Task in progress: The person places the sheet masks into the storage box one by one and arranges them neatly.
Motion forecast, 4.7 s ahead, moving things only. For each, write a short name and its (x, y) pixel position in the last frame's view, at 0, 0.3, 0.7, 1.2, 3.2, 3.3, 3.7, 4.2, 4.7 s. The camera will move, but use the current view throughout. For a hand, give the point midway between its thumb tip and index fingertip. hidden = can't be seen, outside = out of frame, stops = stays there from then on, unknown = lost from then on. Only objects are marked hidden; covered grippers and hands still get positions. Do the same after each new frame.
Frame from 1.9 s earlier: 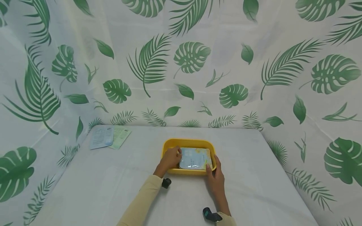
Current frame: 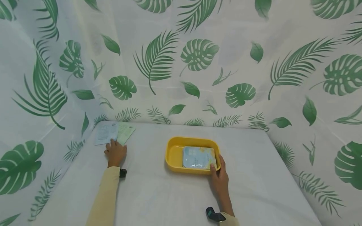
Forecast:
pale blue sheet mask packet: (107, 134) (108, 135) (114, 144) (115, 146) (120, 147) (124, 146) (137, 143) (172, 145) (190, 155)
left hand: (126, 144) (127, 147) (126, 151) (116, 151) (115, 148) unknown

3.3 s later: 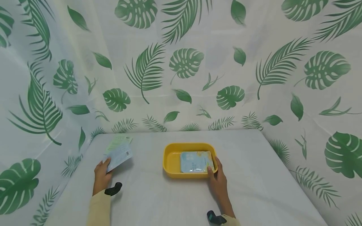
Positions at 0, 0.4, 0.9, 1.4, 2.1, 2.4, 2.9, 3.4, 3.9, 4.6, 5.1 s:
pale blue sheet mask packet: (120, 155) (133, 151) (166, 151) (184, 159) (195, 162) stops

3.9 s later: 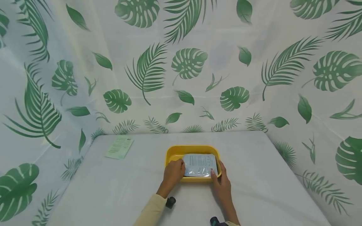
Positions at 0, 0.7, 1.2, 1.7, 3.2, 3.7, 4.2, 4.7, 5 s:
left hand: (190, 164) (190, 164) (190, 165) (191, 164) (191, 164) (190, 164) (188, 162) (170, 153) (139, 154)

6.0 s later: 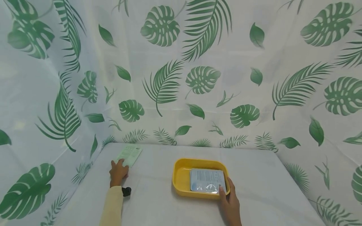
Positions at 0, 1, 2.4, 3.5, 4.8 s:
light green sheet mask packet: (128, 156) (131, 158) (122, 162) (125, 161) (166, 159)
left hand: (131, 163) (131, 166) (117, 164) (128, 164) (166, 159)

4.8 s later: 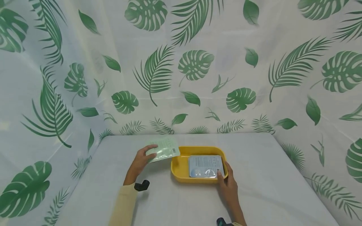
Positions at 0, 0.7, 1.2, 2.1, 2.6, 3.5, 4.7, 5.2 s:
light green sheet mask packet: (163, 149) (191, 165) (197, 165) (203, 166) stops
left hand: (164, 150) (191, 154) (193, 156) (197, 160) (197, 159) (197, 163) stops

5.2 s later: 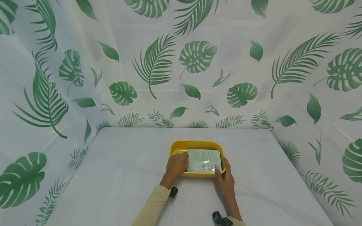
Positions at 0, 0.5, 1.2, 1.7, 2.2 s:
left hand: (194, 158) (193, 161) (192, 155) (187, 165) (185, 169)

